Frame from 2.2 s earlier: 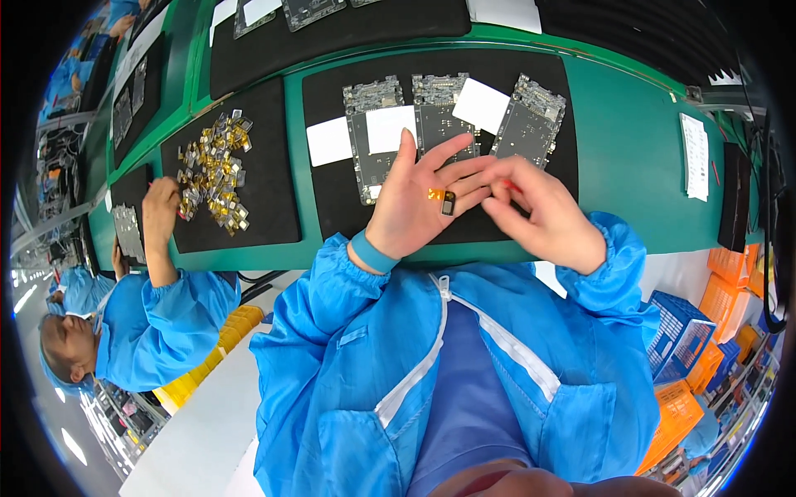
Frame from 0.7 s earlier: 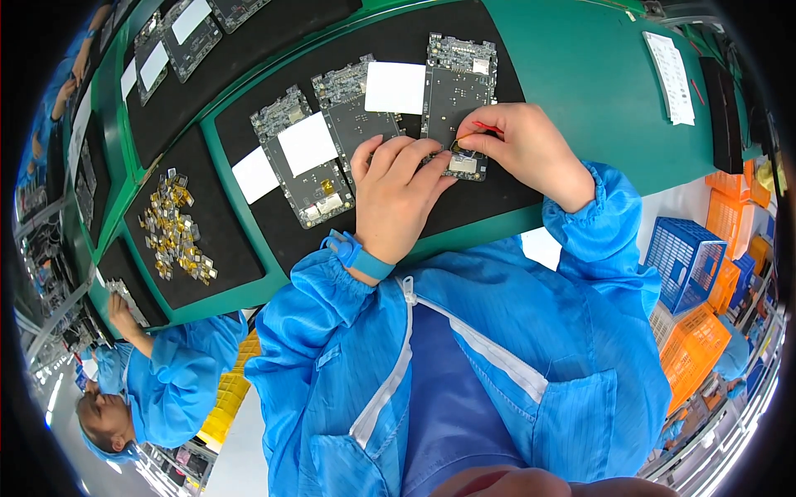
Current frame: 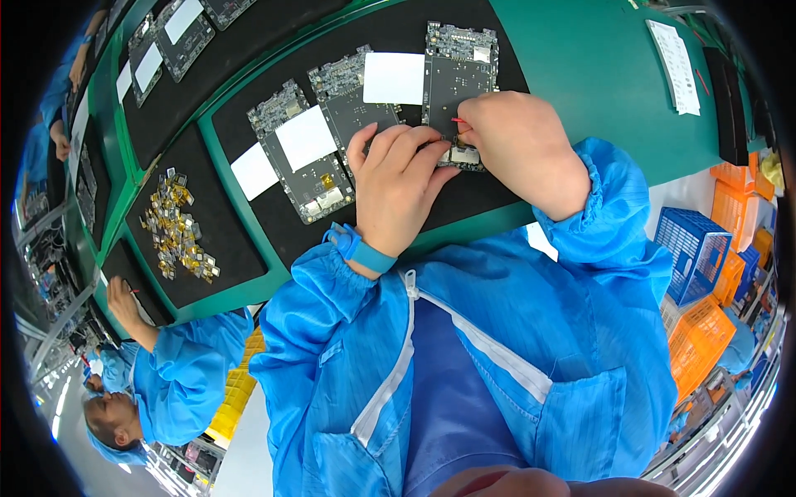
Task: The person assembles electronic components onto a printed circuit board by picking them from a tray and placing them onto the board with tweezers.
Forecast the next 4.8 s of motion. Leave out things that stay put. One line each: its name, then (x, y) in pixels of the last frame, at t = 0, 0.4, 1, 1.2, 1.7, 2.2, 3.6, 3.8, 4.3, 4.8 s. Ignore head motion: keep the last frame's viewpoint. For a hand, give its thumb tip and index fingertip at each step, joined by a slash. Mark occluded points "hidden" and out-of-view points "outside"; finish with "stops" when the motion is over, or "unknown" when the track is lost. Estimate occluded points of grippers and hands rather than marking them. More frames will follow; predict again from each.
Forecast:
red stick tool: (458, 121) (473, 133) (475, 137) (474, 139) (481, 146) (529, 101) (363, 150) (402, 168) (435, 189) (434, 137)
small module with gold flex cable: hidden hidden hidden hidden hidden hidden (328, 181) (369, 197) (383, 190) (391, 174)
small module with gold flex cable: hidden hidden hidden hidden hidden hidden (300, 212) (327, 217) (355, 208) (364, 194)
left hand: (449, 171)/(445, 147) (450, 171)/(445, 149) (457, 170)/(453, 149) (458, 169)/(453, 148) (459, 170)/(454, 150) (359, 176)/(340, 147) (309, 216)/(315, 213) (327, 221)/(343, 215) (387, 207)/(384, 200) (387, 194)/(378, 187)
right hand: (466, 129)/(475, 126) (475, 145)/(482, 132) (508, 146)/(494, 133) (512, 152)/(490, 136) (521, 158)/(492, 146) (546, 109)/(527, 95) (334, 178)/(334, 170) (374, 191)/(370, 174) (403, 206)/(397, 191) (414, 159)/(413, 145)

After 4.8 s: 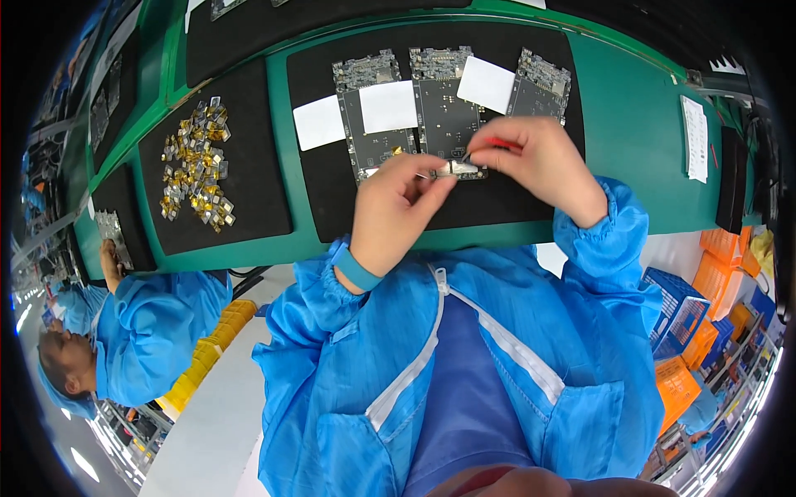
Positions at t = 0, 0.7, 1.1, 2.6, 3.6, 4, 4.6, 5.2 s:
red stick tool: (502, 144) (479, 125) (476, 128) (482, 131) (461, 145) (401, 175) (409, 142) (407, 135)
small module with gold flex cable: (455, 165) (455, 149) (455, 151) (458, 154) (459, 155) hidden hidden hidden
small module with gold flex cable: (425, 176) hidden hidden hidden (396, 164) (354, 174) (377, 164) (394, 157)
left hand: (448, 182)/(441, 173) (445, 186)/(435, 159) (445, 186)/(435, 159) (450, 185)/(436, 156) (386, 164)/(413, 139) (335, 174)/(365, 141) (370, 180)/(367, 164) (393, 194)/(380, 164)
right hand: (480, 158)/(481, 146) (463, 146)/(462, 135) (460, 146)/(460, 134) (480, 151)/(479, 128) (477, 155)/(461, 142) (365, 194)/(368, 176) (387, 166)/(388, 164) (394, 149)/(397, 139)

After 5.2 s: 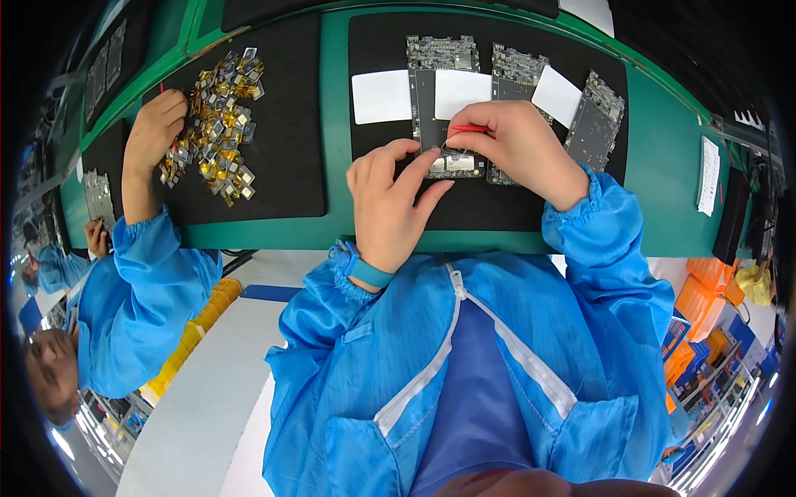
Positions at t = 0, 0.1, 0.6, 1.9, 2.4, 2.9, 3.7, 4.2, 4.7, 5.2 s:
red stick tool: (469, 128) (470, 126) (474, 127) hidden (161, 135) hidden hidden hidden (125, 138) (148, 142)
small module with gold flex cable: (451, 148) (452, 147) hidden hidden (151, 125) (125, 145) (118, 146) (119, 146) (127, 145) (134, 137)
left hand: (440, 186)/(435, 153) (439, 184)/(434, 152) (269, 162)/(284, 185) (135, 220)/(138, 229) (138, 220)/(147, 209) (134, 167)/(123, 170) (136, 169)/(120, 167) (136, 167)/(122, 165) (135, 164)/(132, 159) (132, 172)/(135, 158)
right hand: (454, 140)/(456, 130) (455, 139)/(458, 129) (466, 143)/(468, 133) (490, 119)/(491, 114) (157, 121)/(151, 140) (125, 139)/(125, 154) (116, 142)/(118, 154) (116, 142)/(118, 155) (125, 137)/(126, 153) (137, 128)/(133, 145)

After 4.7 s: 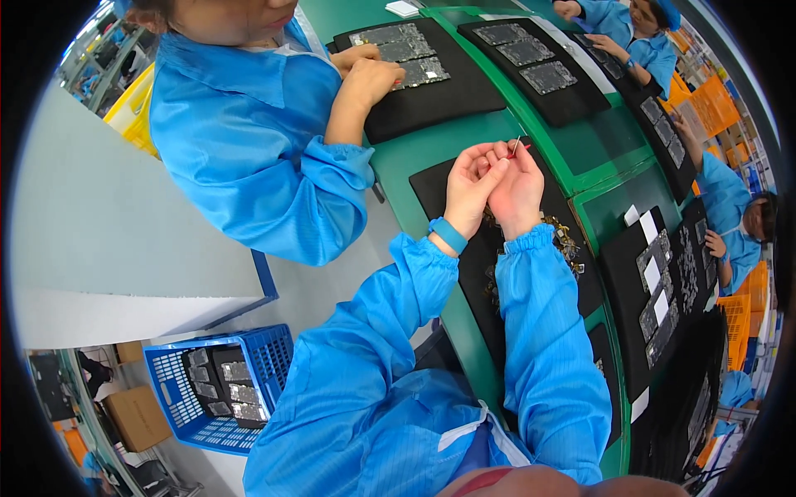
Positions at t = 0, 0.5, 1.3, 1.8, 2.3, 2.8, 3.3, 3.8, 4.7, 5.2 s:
red stick tool: (524, 147) (507, 165) (506, 168) (506, 170) (506, 166) (524, 172) (626, 390) (571, 417) (561, 406) (558, 405)
small module with gold flex cable: (515, 147) (513, 148) (512, 150) (511, 152) (511, 149) (527, 155) (608, 385) (558, 416) (554, 409) hidden
left hand: (504, 164)/(493, 145) (491, 154)/(493, 149) (491, 153)/(496, 151) (491, 154)/(496, 152) (490, 152)/(497, 150) (507, 170)/(510, 153) (517, 368)/(525, 360) (529, 415)/(545, 407) (530, 414)/(546, 404) (545, 384)/(542, 384)
right hand: (521, 142)/(510, 148) (521, 150)/(507, 147) (522, 152)/(506, 151) (519, 152)/(510, 149) (519, 150)/(510, 146) (534, 156)/(523, 152) (611, 380)/(607, 375) (564, 414)/(563, 412) (557, 406)/(561, 403) (554, 408)/(558, 405)

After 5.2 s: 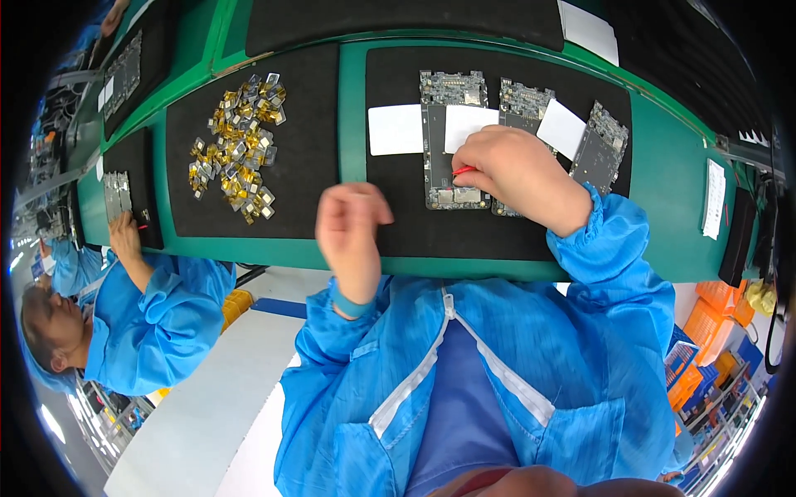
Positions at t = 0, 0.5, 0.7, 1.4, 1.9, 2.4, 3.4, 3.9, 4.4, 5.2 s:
red stick tool: (464, 170) (456, 174) (454, 174) (458, 183) (483, 181) (482, 180) (479, 178) (630, 193) (624, 113) (573, 12)
black foam tray: (404, 22) (404, 22) (404, 22) (404, 22) (404, 22) (404, 22) (404, 22) (404, 22) (404, 22) outside
left hand: (373, 199)/(374, 202) (455, 213)/(445, 182) (453, 212)/(444, 182) (457, 212)/(445, 180) (457, 211)/(454, 178) (458, 210)/(455, 183) (456, 208)/(444, 172) (490, 223)/(501, 192) (252, 67)/(225, 63) (239, 42)/(225, 26)
right hand: (462, 180)/(466, 169) (463, 176)/(468, 167) (463, 174)/(466, 165) (470, 189)/(472, 174) (496, 186)/(500, 177) (488, 191)/(488, 183) (499, 177)/(497, 169) (615, 194)/(620, 176) (597, 108)/(600, 98) (546, 15)/(544, 15)

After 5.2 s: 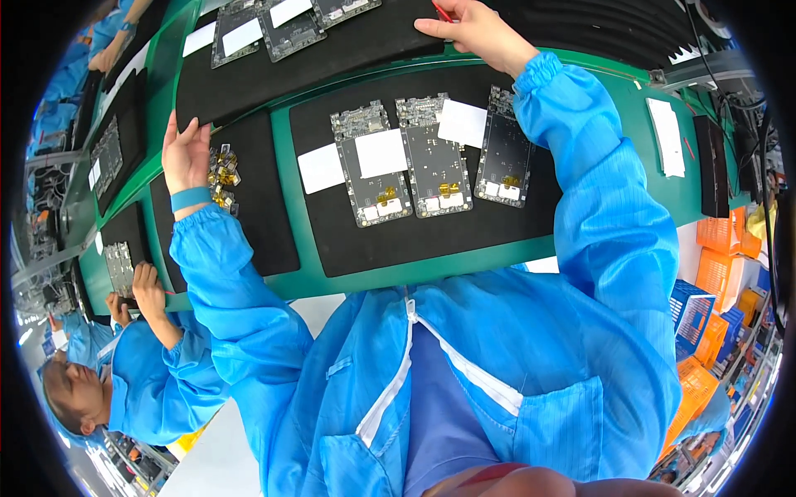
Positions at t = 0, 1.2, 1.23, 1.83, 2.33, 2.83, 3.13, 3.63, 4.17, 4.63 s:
red stick tool: (443, 14) (602, 189) (594, 186) (482, 198) (442, 217) (406, 210) (423, 196) (427, 205) (439, 230) (460, 202)
small module with gold flex cable: hidden hidden hidden hidden (229, 214) (377, 233) (392, 221) (399, 231) (412, 236) (373, 220)
black foam tray: (311, 43) (436, 154) stops
circuit board with white label: (239, 34) (365, 141) stops
circuit board with white label: (291, 25) (412, 157) (412, 157) (412, 157) (412, 157) (412, 157) (412, 157) (412, 157) (412, 157) (434, 142)
left hand: (195, 122)/(182, 109) (247, 252)/(239, 253) (237, 244)/(230, 245) (238, 206)/(234, 199) (214, 217)/(217, 201) (384, 241)/(369, 228) (379, 240)/(392, 215) (380, 235)/(396, 225) (402, 245)/(396, 233) (369, 225)/(359, 222)
right hand: (417, 27)/(423, 27) (584, 194)/(590, 175) (577, 195)/(582, 178) (472, 208)/(474, 199) (430, 232)/(430, 220) (379, 241)/(379, 223) (399, 214)/(397, 209) (406, 225)/(402, 222) (427, 248)/(424, 231) (446, 217)/(436, 175)

